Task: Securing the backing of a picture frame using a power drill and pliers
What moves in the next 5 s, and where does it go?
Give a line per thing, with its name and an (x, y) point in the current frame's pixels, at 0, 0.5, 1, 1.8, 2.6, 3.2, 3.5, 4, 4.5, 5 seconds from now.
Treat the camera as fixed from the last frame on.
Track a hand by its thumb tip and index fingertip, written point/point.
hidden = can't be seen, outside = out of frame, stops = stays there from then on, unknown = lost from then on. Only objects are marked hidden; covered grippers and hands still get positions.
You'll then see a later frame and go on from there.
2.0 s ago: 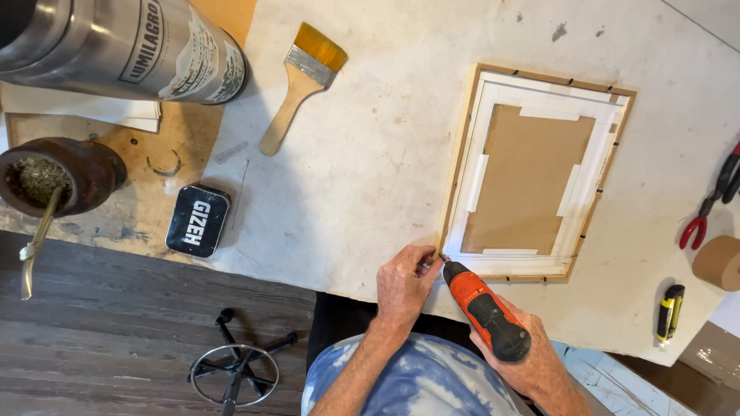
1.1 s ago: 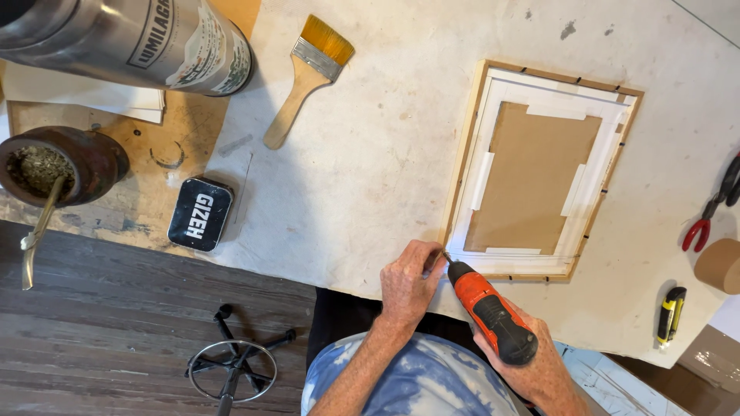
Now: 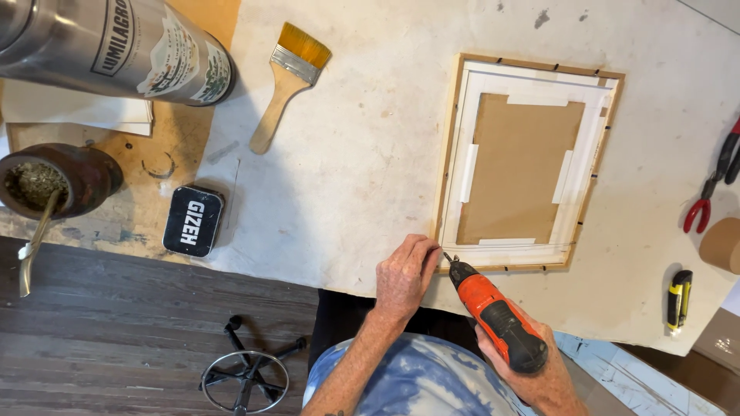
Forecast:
orange and black cordless drill: (490, 310) (506, 325) (553, 347) (623, 297) (627, 291) (626, 292) (614, 299) stops
left hand: (438, 249)/(435, 245) (439, 254)/(438, 241) (444, 254)/(447, 247) (455, 250)/(457, 247) (456, 250)/(457, 246) (458, 249)/(453, 231) (591, 257)/(591, 247) (592, 248)/(598, 237) (591, 250)/(592, 243) (593, 256)/(590, 257)
right hand: (476, 332)/(481, 319) (492, 351)/(495, 327) (540, 370)/(541, 349) (611, 314)/(633, 328) (616, 311)/(628, 320) (615, 311)/(616, 314) (606, 316)/(608, 313) (601, 318)/(606, 301) (605, 321)/(606, 299) (603, 322)/(603, 304)

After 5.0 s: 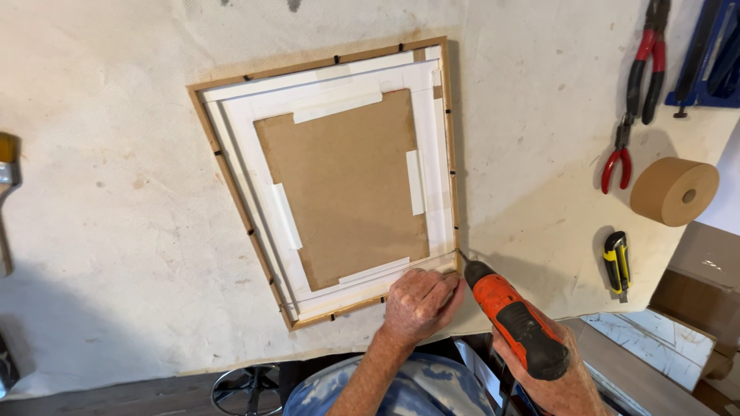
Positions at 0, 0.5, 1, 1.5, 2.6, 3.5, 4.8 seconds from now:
orange and black cordless drill: (509, 314) (510, 316) (508, 317) (507, 316) (613, 232) (618, 238) (618, 238)
short hanging wire with screws at its ends: (372, 278) (372, 278) (372, 278) (372, 278) (372, 278) (372, 278) (291, 305)
left hand: (460, 279)/(454, 284) (449, 298)/(438, 306) (460, 288)/(454, 288) (455, 256)/(456, 249) (467, 257)/(474, 252) (371, 368)/(372, 361) (258, 344)/(250, 347)
right hand: (497, 340)/(499, 316) (497, 342)/(502, 311) (499, 341)/(504, 319) (495, 342)/(501, 310) (577, 229)/(599, 209) (485, 285)/(483, 272) (282, 325)/(272, 316)

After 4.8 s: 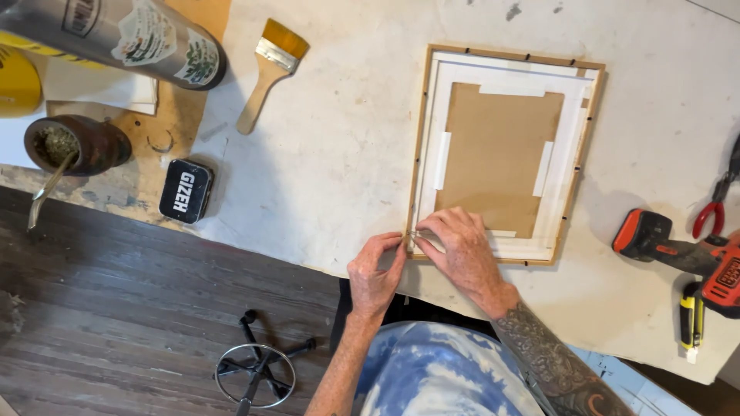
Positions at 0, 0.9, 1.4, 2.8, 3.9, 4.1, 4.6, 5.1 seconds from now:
short hanging wire with screws at its ends: (419, 236) (414, 232) (411, 241) outside (346, 5) outside outside outside
left hand: (406, 242)/(402, 240) (410, 237)/(410, 234) (403, 250)/(401, 244) (338, 18)/outside outside outside outside outside
right hand: (418, 241)/(416, 229) (416, 237)/(414, 232) (417, 248)/(409, 243) (352, 48)/(343, 34) outside outside outside outside

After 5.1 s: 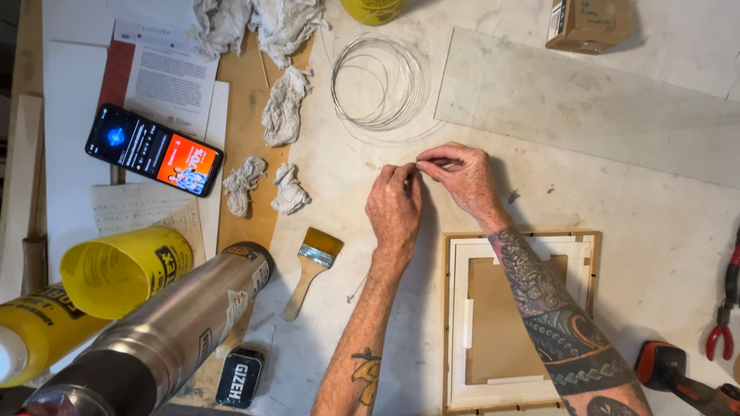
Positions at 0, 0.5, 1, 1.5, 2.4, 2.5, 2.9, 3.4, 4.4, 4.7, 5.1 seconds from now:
small red-handled pliers: (721, 335) (721, 335) (721, 335) (721, 335) (560, 407) outside outside outside (435, 391) (428, 385) (424, 387)
short hanging wire with screws at its ends: (382, 240) (376, 243) (371, 245) stops
left hand: (414, 175)/(413, 167) (376, 173)/(376, 166) (377, 194)/(368, 180) (372, 317)/(364, 301) (424, 358)/(418, 343) (432, 358)/(426, 342) (433, 398)/(431, 383) (438, 376)/(438, 359) (460, 362)/(449, 363) (459, 360)/(446, 358) (459, 360)/(443, 357)
right hand: (417, 165)/(418, 155) (381, 169)/(382, 155) (547, 411)/outside outside unknown

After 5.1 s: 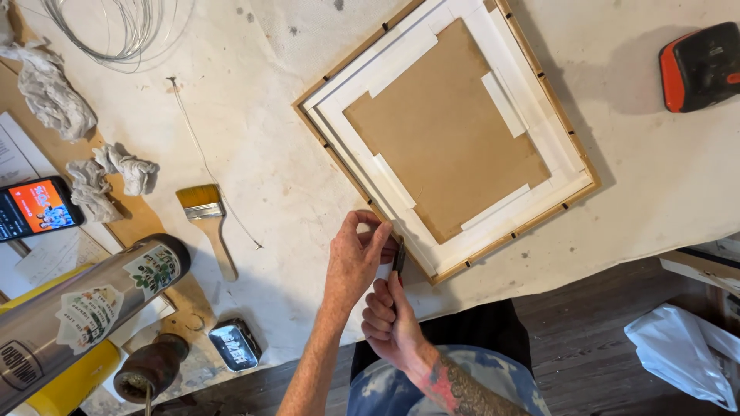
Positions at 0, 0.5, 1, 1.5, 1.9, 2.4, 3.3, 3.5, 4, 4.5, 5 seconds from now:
wooden picture frame: (446, 132) (445, 134) (443, 137) (446, 141) (446, 141) (446, 141) (429, 147) (428, 155) (441, 165) stops
small red-handled pliers: (397, 268) (402, 273) (409, 276) (487, 272) (400, 310) (393, 263) (370, 252) (378, 268) (400, 290) (396, 268) (383, 273)
left hand: (390, 222)/(381, 228) (387, 225)/(379, 229) (386, 225)/(376, 232) (390, 228)/(380, 232) (351, 248)/(374, 270) (306, 216)/(326, 237) (340, 191)/(334, 214) (346, 208)/(337, 231) (363, 235)/(373, 257) (364, 226)/(378, 255) (364, 226)/(349, 264)
right hand: (392, 273)/(389, 304) (389, 277)/(393, 304) (393, 280)/(403, 303) (464, 283)/(490, 316) (386, 315)/(415, 343) (392, 262)/(381, 274) (369, 251)/(367, 278) (380, 263)/(374, 294) (404, 277)/(386, 299) (390, 270)/(395, 298) (362, 282)/(374, 301)

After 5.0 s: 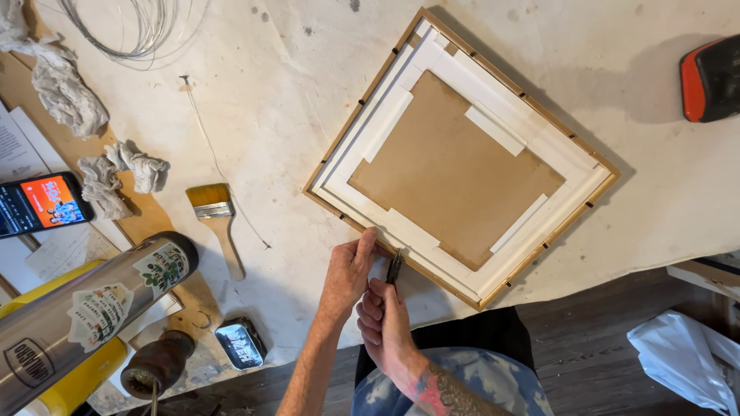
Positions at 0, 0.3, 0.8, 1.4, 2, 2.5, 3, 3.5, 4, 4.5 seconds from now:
small red-handled pliers: (392, 275) (401, 279) (441, 279) (404, 345) (420, 250) (411, 241) (457, 269) (391, 288) (377, 260) (354, 269)
left hand: (374, 228)/(358, 265) (373, 228)/(357, 264) (373, 231)/(391, 260) (356, 276)/(375, 316) (390, 254)/(391, 259) (392, 247)/(395, 251) (383, 254)/(390, 269) (342, 255)/(368, 284) (312, 244)/(338, 272) (356, 242)/(354, 237)
right hand: (370, 283)/(381, 303) (379, 287)/(383, 298) (419, 286)/(433, 300) (395, 349)/(413, 371) (403, 262)/(412, 252) (399, 256)/(412, 245) (440, 292)/(447, 288) (374, 302)/(379, 291) (362, 266)/(364, 274) (346, 257)/(346, 270)

